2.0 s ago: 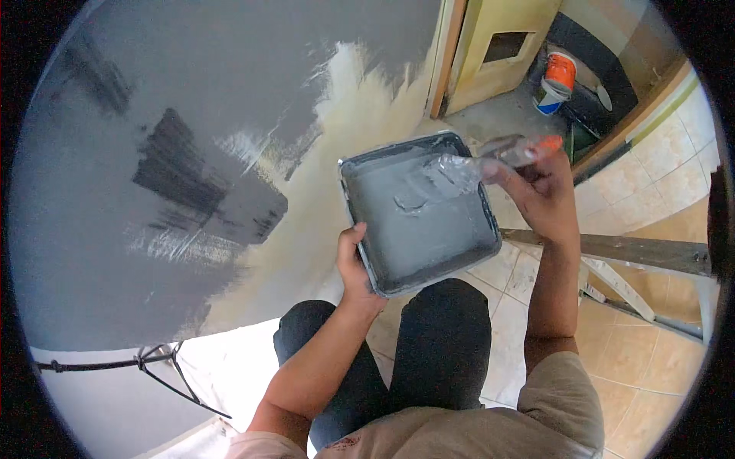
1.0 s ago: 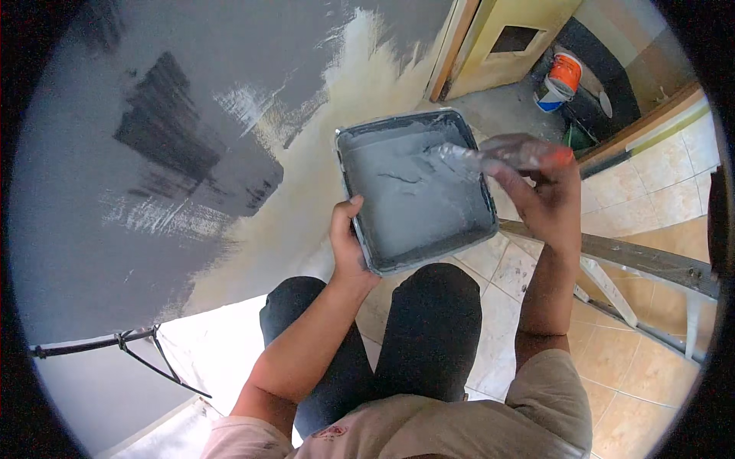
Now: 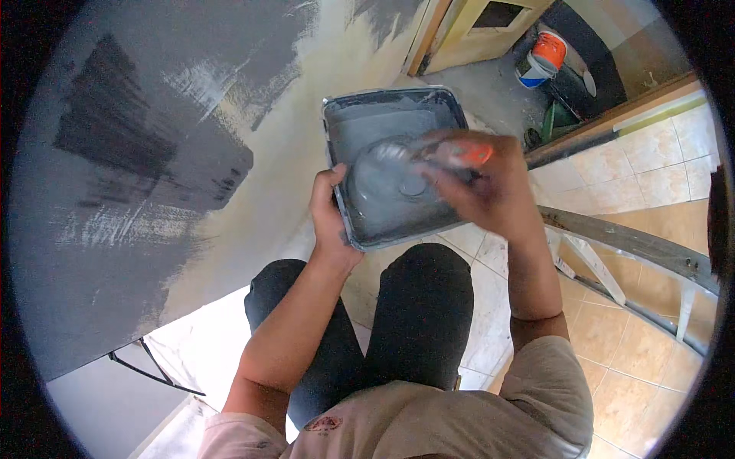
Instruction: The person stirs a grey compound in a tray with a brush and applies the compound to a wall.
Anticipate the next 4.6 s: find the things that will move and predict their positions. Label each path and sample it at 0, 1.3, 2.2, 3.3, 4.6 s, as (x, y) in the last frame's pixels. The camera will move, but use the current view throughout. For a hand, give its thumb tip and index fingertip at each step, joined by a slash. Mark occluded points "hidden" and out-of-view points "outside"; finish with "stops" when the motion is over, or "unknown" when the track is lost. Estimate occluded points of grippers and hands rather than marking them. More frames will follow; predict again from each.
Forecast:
square black paint tray: (396, 168) (398, 163) (416, 167) (435, 173) (429, 166)
paintbrush with orange-tipped handle: (425, 153) (431, 148) (470, 150) (480, 123) (465, 139)
left hand: (334, 165)/(370, 155) (340, 158)/(373, 150) (355, 158)/(384, 152) (366, 157)/(400, 151) (368, 146)/(394, 148)
right hand: (432, 179)/(436, 157) (417, 170)/(430, 159) (449, 149)/(465, 146) (471, 142)/(487, 138) (449, 150)/(463, 145)

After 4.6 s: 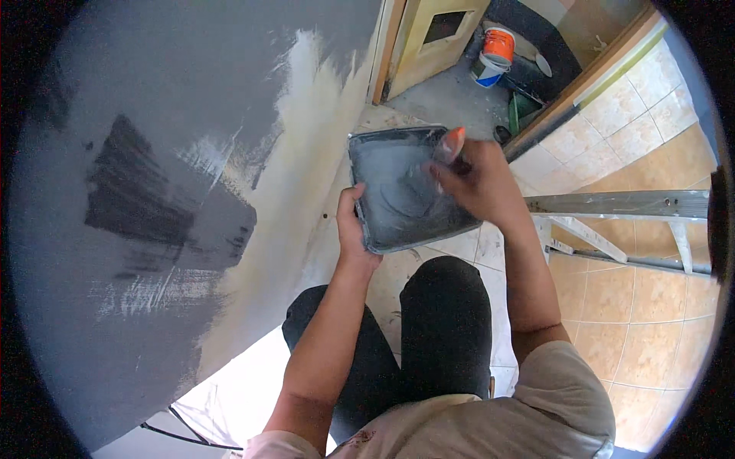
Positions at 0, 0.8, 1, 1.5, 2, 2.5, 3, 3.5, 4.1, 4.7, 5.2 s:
square black paint tray: (411, 189) (410, 194) (400, 194) (409, 187) (401, 185) (403, 180) (400, 174) (395, 172) (389, 169) (385, 167) (393, 170)
paintbrush with orange-tipped handle: (436, 158) (409, 142) (421, 162) (445, 144) (456, 236) (479, 245) (492, 237) (486, 182) (498, 199) (469, 196) (483, 213)
left hand: (353, 184)/(377, 180) (361, 183)/(386, 179) (352, 184)/(376, 179) (351, 183)/(375, 174) (347, 180)/(369, 173) (351, 181)/(369, 174) (350, 176)/(370, 171) (360, 188)/(374, 180) (350, 190)/(361, 177) stops
right hand: (425, 172)/(436, 164) (414, 160)/(427, 154) (413, 168)/(426, 165) (439, 158)/(452, 153) (470, 252)/(460, 234) (489, 265)/(482, 243) (503, 256)/(499, 237) (513, 185)/(511, 185) (524, 199)/(529, 203) (499, 194)/(495, 198) (513, 213)/(512, 213)

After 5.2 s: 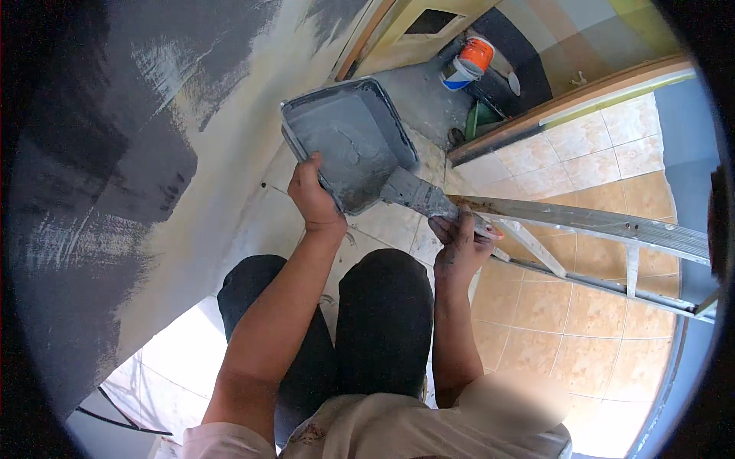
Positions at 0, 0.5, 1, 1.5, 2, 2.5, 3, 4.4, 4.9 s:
square black paint tray: (350, 143) (339, 140) (348, 144) (341, 140) (337, 137) (345, 139) (345, 139) (336, 176) (315, 227)
paintbrush with orange-tipped handle: (436, 204) (458, 177) (433, 215) (434, 210) (435, 207) (443, 163) (416, 209) (413, 153) (371, 192)
left hand: (308, 156)/(319, 147) (304, 152)/(317, 147) (309, 150)/(322, 148) (309, 147)/(319, 144) (310, 146)/(317, 143) (318, 148)/(327, 145) (314, 147)/(321, 147) (291, 181)/(309, 174) (282, 237)/(294, 231)
right hand: (469, 210)/(466, 210) (477, 195)/(476, 187) (445, 229)/(452, 220) (447, 225)/(452, 213) (450, 216)/(454, 209) (462, 179)/(463, 171) (429, 236)/(432, 219) (437, 160)/(439, 155) (391, 194)/(386, 191)

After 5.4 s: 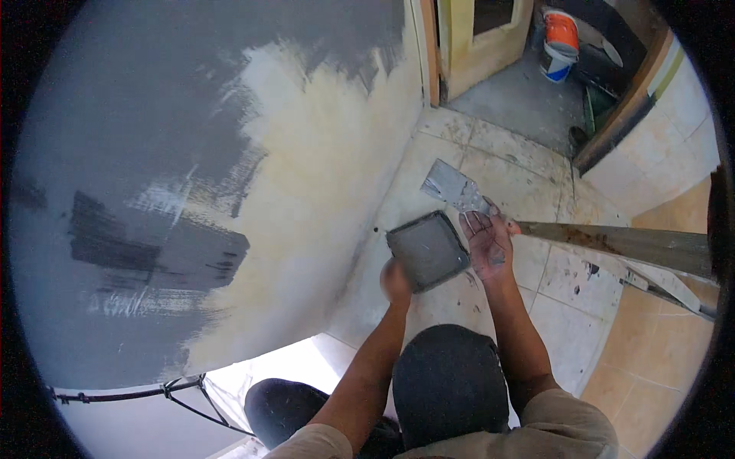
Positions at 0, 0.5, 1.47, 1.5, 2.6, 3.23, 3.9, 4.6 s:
paintbrush with orange-tipped handle: (471, 200) (455, 112) hidden hidden hidden hidden hidden hidden
left hand: (397, 261)/(402, 257) (401, 261)/(400, 261) (379, 311)/(372, 282) (377, 311)/(370, 282) (373, 301)/(366, 279) (375, 303)/(364, 280) (375, 305)/(365, 285) (384, 313)/(373, 285)
right hand: (497, 217)/(488, 205) (482, 119)/(468, 114) unknown

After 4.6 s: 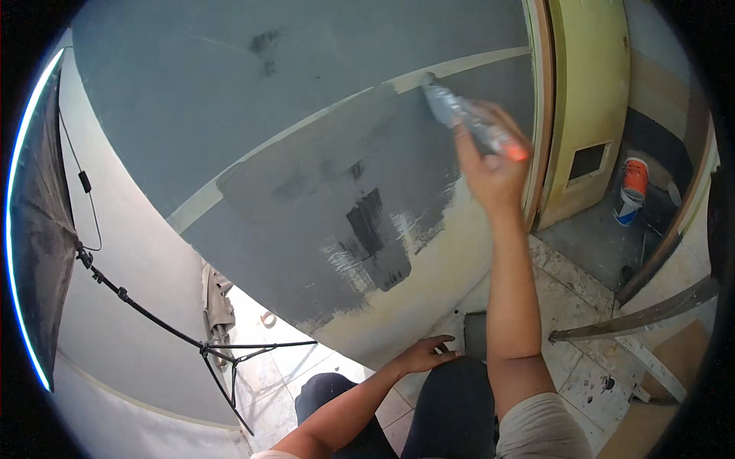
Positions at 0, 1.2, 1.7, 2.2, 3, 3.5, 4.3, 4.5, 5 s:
paintbrush with orange-tipped handle: (471, 117) (476, 146) (543, 87) (499, 113) (522, 97) (545, 77) (547, 79) (526, 91) (547, 70)
left hand: (456, 356)/(450, 341) (331, 415)/(349, 391) (330, 360)/(314, 330) (324, 354)/(308, 335) (318, 351)/(306, 331) (321, 349)/(309, 331) (317, 355)/(307, 345) (316, 353)/(307, 341) (319, 350)/(312, 337)
right hand: (458, 126)/(463, 114) (480, 150)/(485, 136) (542, 89)/(544, 83) (505, 118)/(507, 110) (526, 97)/(527, 93) (544, 80)/(546, 77) (547, 83)/(548, 78) (528, 92)/(528, 87) (544, 71)/(546, 69)

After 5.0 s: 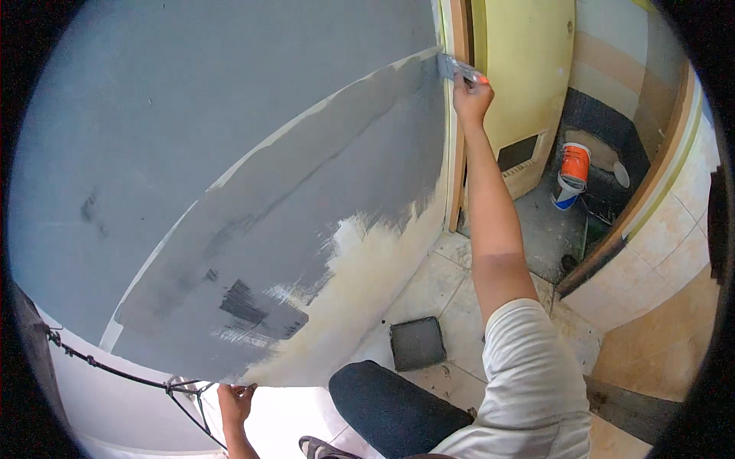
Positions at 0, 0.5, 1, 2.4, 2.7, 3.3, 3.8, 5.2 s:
paintbrush with orange-tipped handle: (462, 70) (472, 76) (468, 74) (420, 101) (360, 151) (211, 312) (170, 380) (166, 306)
right hand: (458, 72)/(460, 69) (467, 79)/(469, 74) (462, 76)/(464, 69) (411, 107)/(413, 98) (345, 157)/(349, 146) (201, 308)/(194, 286) (167, 374)/(156, 362) (178, 310)/(171, 290)

